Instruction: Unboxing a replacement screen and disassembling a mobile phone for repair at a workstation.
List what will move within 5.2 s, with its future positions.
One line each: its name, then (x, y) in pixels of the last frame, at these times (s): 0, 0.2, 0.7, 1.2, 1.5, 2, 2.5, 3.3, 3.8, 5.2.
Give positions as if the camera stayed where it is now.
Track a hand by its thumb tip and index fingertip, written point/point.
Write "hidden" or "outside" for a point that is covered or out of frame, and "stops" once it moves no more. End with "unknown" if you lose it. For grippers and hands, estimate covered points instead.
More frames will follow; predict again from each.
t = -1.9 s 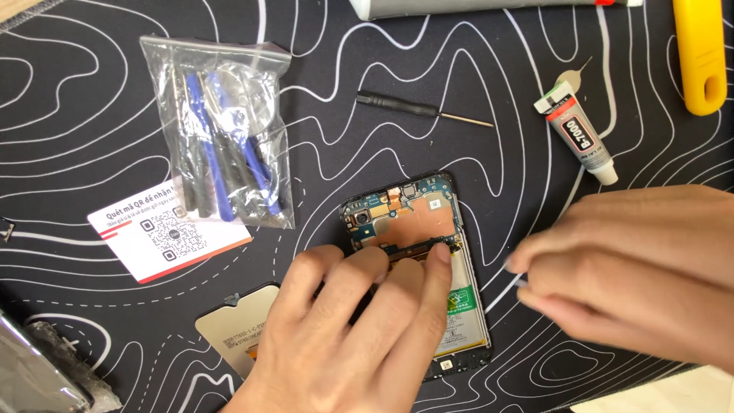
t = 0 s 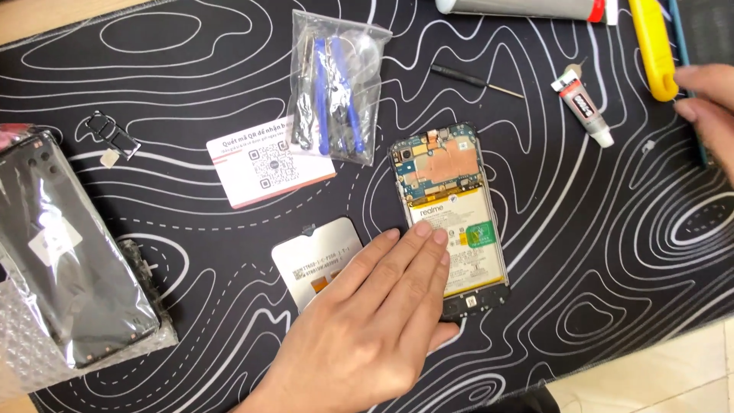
small B-7000 glue tube: (583, 107) (583, 107) (575, 106) (623, 105) (624, 85) stops
clear zip bag of repair tools: (336, 88) (336, 88) (336, 88) (336, 88) (336, 88) (336, 88) (336, 88) (342, 116) (333, 87) (382, 53)
left hand: (469, 322)/(448, 257) (463, 322)/(442, 262) (469, 317)/(447, 261) (471, 335)/(452, 267) (475, 345)/(453, 273) (479, 352)/(450, 276) (495, 360)/(455, 282) (315, 51)/(320, 51) (371, 56)/(319, 127) (323, 68)/(297, 96)
right hand: (672, 105)/(669, 86) (592, 180)/(599, 142) (564, 122)/(576, 92) (606, 118)/(598, 99) (538, 201)/(521, 167) (666, 60)/(678, 65) (441, 91)/(427, 29) (393, 76)/(383, 74) (385, 124)/(396, 104) outside

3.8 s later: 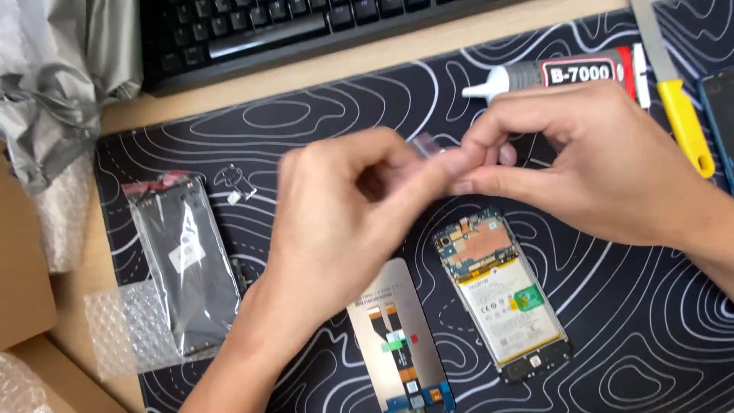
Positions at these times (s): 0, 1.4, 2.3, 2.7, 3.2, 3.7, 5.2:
clear zip bag of repair tools: (422, 161) (457, 137) (458, 89) (444, 98) (435, 98) (436, 103) (411, 107)
blue plastic pry pick: hidden hidden hidden (396, 133) (406, 113) (432, 122) (546, 44)
left hand: (461, 152)/(419, 192) (422, 153)/(403, 170) (405, 125)/(418, 101) (387, 128)/(393, 89) (389, 107)/(383, 107) (417, 131)/(405, 94) (418, 144)/(428, 103)
right hand: (458, 188)/(468, 174) (496, 96)/(499, 98) (517, 65)/(498, 60) (486, 97)/(482, 43) (490, 77)/(453, 91) (457, 127)/(448, 97) (535, 78)/(528, 52)

